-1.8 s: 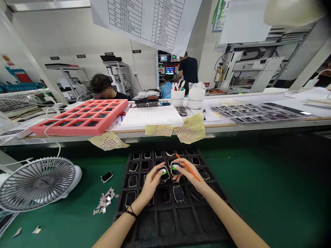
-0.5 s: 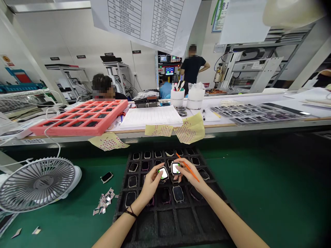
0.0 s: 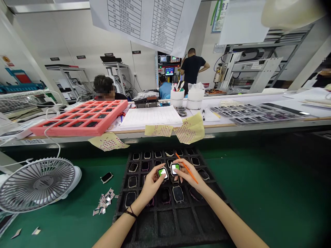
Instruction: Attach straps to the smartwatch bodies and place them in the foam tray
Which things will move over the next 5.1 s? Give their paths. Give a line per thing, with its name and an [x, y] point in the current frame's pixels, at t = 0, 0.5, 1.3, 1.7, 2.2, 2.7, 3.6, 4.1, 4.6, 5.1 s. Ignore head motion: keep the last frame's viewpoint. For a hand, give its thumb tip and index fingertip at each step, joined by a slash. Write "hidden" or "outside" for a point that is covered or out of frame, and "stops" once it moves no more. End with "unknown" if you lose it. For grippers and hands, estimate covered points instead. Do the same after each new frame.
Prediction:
silver smartwatch body: [162, 174] [162, 177] [163, 176] [161, 176] [161, 174] [165, 177] [165, 183] [165, 183] [162, 180] [163, 179]
silver smartwatch body: [175, 169] [179, 170] [180, 169] [175, 169] [173, 168] [170, 172] [170, 179] [171, 180] [169, 178] [169, 178]
orange pry stick: [187, 168] [188, 168] [189, 167] [186, 168] [185, 168] [179, 174] [183, 179] [183, 179] [195, 176] [195, 179]
left hand: [166, 174]/[165, 165] [165, 173]/[167, 170] [164, 171]/[167, 167] [163, 171]/[165, 168] [162, 170]/[164, 165] [166, 181]/[168, 169] [170, 185]/[173, 172] [171, 186]/[173, 173] [169, 184]/[168, 169] [170, 185]/[168, 169]
right hand: [174, 169]/[174, 164] [175, 167]/[176, 166] [177, 164]/[178, 165] [172, 174]/[173, 165] [174, 172]/[172, 163] [170, 174]/[166, 167] [171, 184]/[165, 174] [170, 186]/[165, 175] [192, 164]/[185, 179] [189, 168]/[182, 182]

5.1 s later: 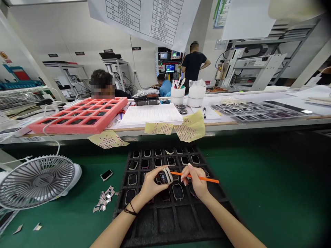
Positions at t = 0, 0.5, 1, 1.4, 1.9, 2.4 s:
silver smartwatch body: [163, 177] [163, 177] [163, 177] [164, 174] [166, 180] [126, 210]
silver smartwatch body: [169, 176] [170, 175] [170, 175] [169, 171] [172, 180] [210, 180]
orange pry stick: [195, 177] [194, 177] [193, 177] [191, 170] [185, 175] [230, 183]
left hand: [169, 182]/[168, 167] [170, 182]/[169, 167] [169, 183]/[169, 167] [168, 179]/[168, 165] [173, 190]/[172, 172] [133, 217]/[134, 193]
right hand: [189, 166]/[182, 180] [188, 165]/[181, 181] [186, 166]/[181, 181] [180, 164]/[181, 171] [172, 176]/[181, 175] [211, 177]/[223, 181]

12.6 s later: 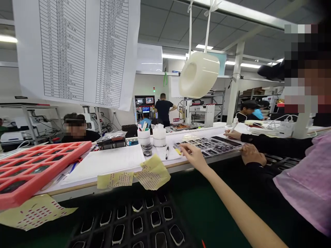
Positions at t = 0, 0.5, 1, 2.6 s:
black pen: [167, 152] hidden hidden [178, 144]
right hand: [182, 149]/[177, 149] [167, 146]/[168, 148] unknown

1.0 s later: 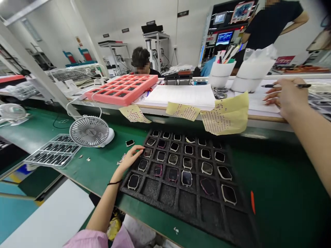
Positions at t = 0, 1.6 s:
left hand: [142, 151]/[144, 150] [150, 188]/[151, 196]

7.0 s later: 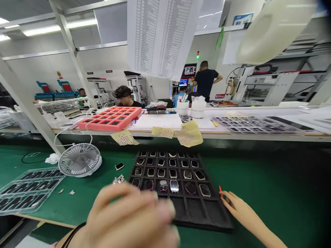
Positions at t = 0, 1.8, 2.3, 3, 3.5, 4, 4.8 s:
stack of smartwatch bodies: hidden [152, 153] [162, 155] [169, 151] [133, 181] [131, 185] [139, 192]

